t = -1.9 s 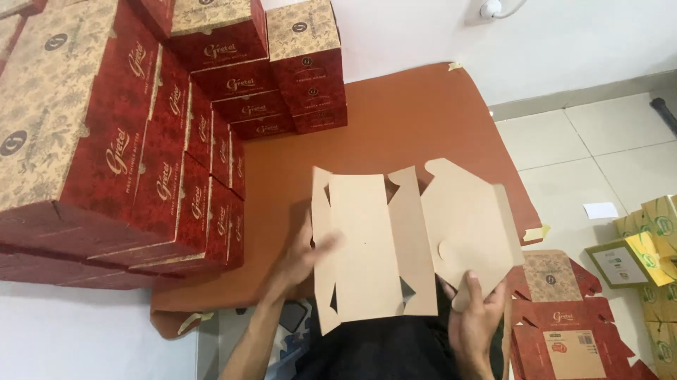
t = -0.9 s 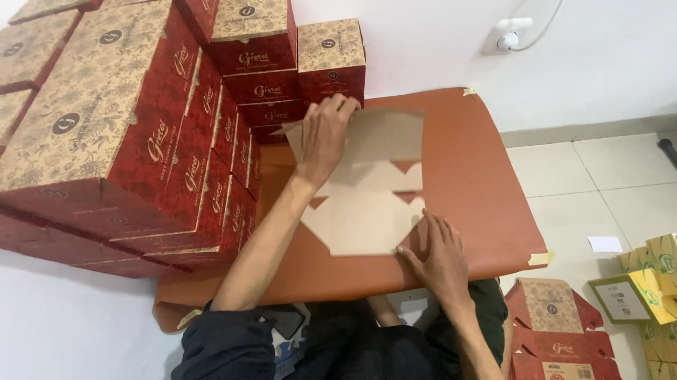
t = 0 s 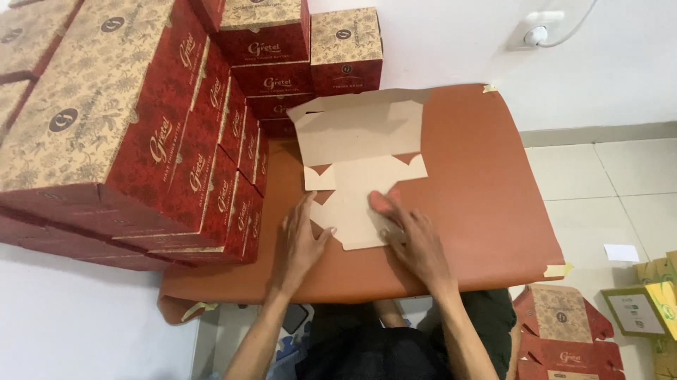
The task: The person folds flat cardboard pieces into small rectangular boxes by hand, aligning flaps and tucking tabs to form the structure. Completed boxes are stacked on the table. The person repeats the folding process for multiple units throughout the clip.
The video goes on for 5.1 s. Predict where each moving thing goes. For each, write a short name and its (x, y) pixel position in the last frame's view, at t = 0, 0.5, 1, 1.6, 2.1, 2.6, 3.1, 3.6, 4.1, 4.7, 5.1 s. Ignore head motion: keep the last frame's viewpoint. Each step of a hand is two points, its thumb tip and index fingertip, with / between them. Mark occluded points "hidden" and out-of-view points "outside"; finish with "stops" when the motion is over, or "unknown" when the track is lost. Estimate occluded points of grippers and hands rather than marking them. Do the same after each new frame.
red and tan cardboard box: (360, 169) (374, 188) (377, 190) (379, 194) (378, 192) (379, 191) (381, 190) (379, 190) (381, 197) (384, 248) (388, 223)
left hand: (332, 229)/(316, 190) (375, 255)/(359, 217) (354, 251)/(347, 209) (376, 281)/(361, 251) (372, 263)/(360, 241) (366, 246)/(333, 194) (369, 239)/(369, 208) (357, 213)/(357, 177) (369, 305)/(369, 260) (359, 330)/(359, 295) (338, 224)/(334, 210)
right hand: (387, 235)/(387, 202) (392, 252)/(393, 222) (395, 251)/(397, 220) (403, 282)/(416, 249) (404, 263)/(426, 213) (413, 225)/(427, 188) (396, 221)/(392, 208) (399, 213)/(399, 194) (415, 266)/(417, 227) (456, 303)/(439, 297) (420, 197)/(433, 184)

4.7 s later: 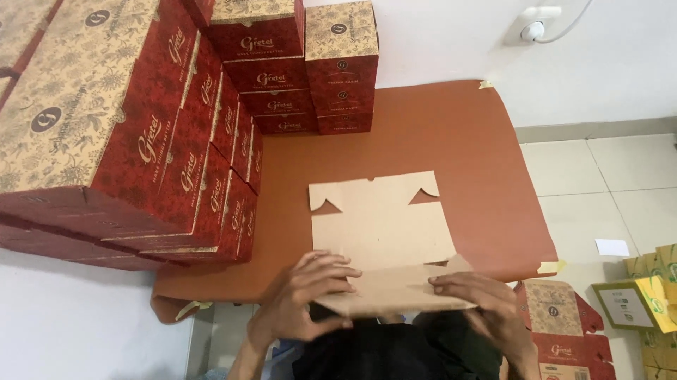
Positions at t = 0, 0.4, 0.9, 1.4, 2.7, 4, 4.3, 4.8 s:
red and tan cardboard box: (381, 245) (384, 219) (377, 212) (375, 218) (374, 215) (371, 207) stops
left hand: (356, 327)/(356, 293) (334, 221)/(329, 207) (325, 235)/(342, 223) (401, 276)/(393, 239) (365, 243)/(368, 218) (361, 249)/(348, 192) (353, 201)/(337, 176) (367, 226)/(350, 191)
right hand: (452, 299)/(435, 293) (417, 193)/(429, 180) (432, 226)/(422, 219) (399, 226)/(393, 196) (399, 228)/(405, 200) (399, 225)/(391, 206) (394, 223)/(387, 209) (393, 225)/(387, 207)

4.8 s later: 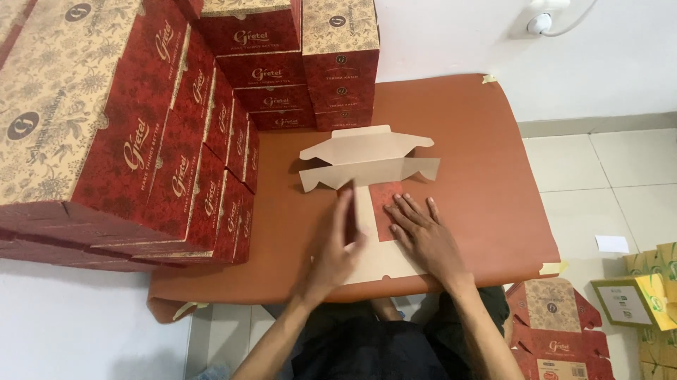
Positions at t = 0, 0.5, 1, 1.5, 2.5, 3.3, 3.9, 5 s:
red and tan cardboard box: (370, 207) (374, 208) (365, 207) (360, 208) (364, 212) (365, 203) (372, 210) (402, 213)
left hand: (366, 230)/(348, 193) (361, 249)/(356, 210) (344, 266)/(308, 239) (332, 264)/(303, 236) (327, 284)/(324, 258) (322, 238)/(315, 217) (351, 264)/(358, 255) (333, 265)/(346, 250)
right hand: (391, 226)/(386, 208) (403, 227)/(405, 196) (418, 263)/(422, 244) (382, 275)/(379, 264) (402, 284)/(388, 248) (400, 238)/(405, 222) (426, 215)/(427, 196) (411, 298)/(398, 264)

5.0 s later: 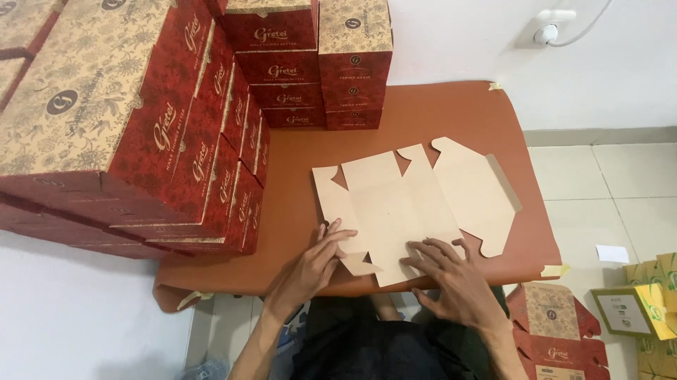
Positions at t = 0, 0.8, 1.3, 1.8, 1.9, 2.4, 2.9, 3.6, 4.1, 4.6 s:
red and tan cardboard box: (407, 209) (406, 202) (404, 203) (403, 203) (403, 204) (404, 201) (402, 198) (392, 190) (387, 189) (370, 205)
left hand: (338, 257)/(352, 242) (353, 235)/(352, 231) (352, 236)/(343, 244) (352, 237)/(342, 244) (356, 238)/(347, 244) (370, 239)/(370, 225) (355, 234)/(355, 222) (359, 236)/(360, 224) (359, 236)/(360, 223) (394, 272)/(378, 245)
right hand: (413, 293)/(402, 259) (381, 225)/(376, 225) (384, 229)/(381, 231) (379, 231)/(382, 230) (379, 234)/(381, 230) (378, 243)/(375, 223) (436, 262)/(430, 250) (384, 230)/(383, 223) (376, 236)/(381, 229) (396, 244)/(409, 240)

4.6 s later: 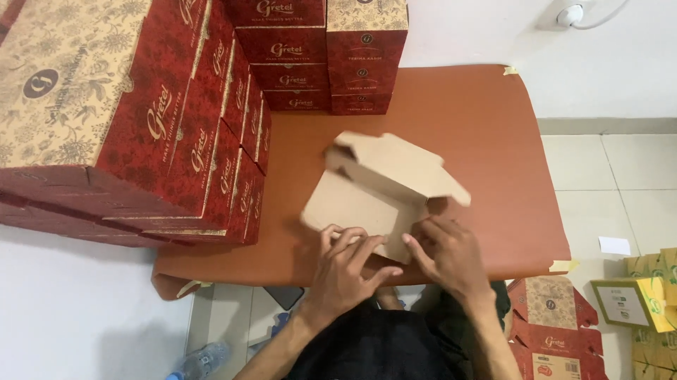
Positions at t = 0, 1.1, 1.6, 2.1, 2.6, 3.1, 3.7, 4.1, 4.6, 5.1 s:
red and tan cardboard box: (379, 197) (367, 201) (370, 191) (370, 186) (368, 184) (372, 183) (375, 187) (384, 184) (392, 166) (398, 172)
left hand: (402, 269)/(386, 240) (374, 235)/(381, 228) (376, 229)/(381, 204) (342, 236)/(356, 233) (370, 215)/(364, 210) (379, 224)/(370, 221) (307, 188)/(290, 177) (317, 178)/(306, 149) (323, 166)/(337, 154) (324, 161)/(341, 153)
right hand: (404, 238)/(417, 234) (413, 249)/(422, 250) (408, 222)/(428, 228) (404, 218)/(406, 210) (406, 220)/(407, 214) (399, 223)/(406, 220) (437, 192)/(446, 163) (440, 207)/(453, 161) (453, 161)/(478, 130) (438, 148)/(435, 139)

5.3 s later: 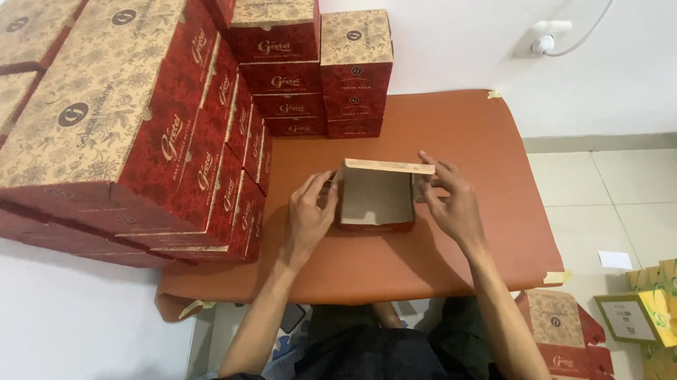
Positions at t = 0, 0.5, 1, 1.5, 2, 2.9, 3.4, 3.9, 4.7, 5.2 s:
red and tan cardboard box: (378, 194) (379, 197) (378, 199) (376, 198) (376, 200) (370, 77) (349, 17) stops
flat red cardboard box blank: (561, 346) (561, 346) (561, 346) (561, 346) (561, 346) (561, 346) (561, 346) (561, 346) (562, 370) hidden
left hand: (332, 188)/(335, 174) (340, 211)/(342, 174) (341, 219)/(341, 181) (354, 223)/(363, 212) (356, 236)/(361, 219) (402, 132)/(335, 81) (400, 57)/(398, 25) (411, 128)/(423, 93) (393, 199)/(398, 176) (391, 197)/(398, 176)
right hand: (429, 185)/(421, 150) (415, 200)/(412, 171) (406, 226)/(405, 185) (401, 223)/(395, 206) (397, 234)/(393, 210) (504, 268)/(512, 263) unknown

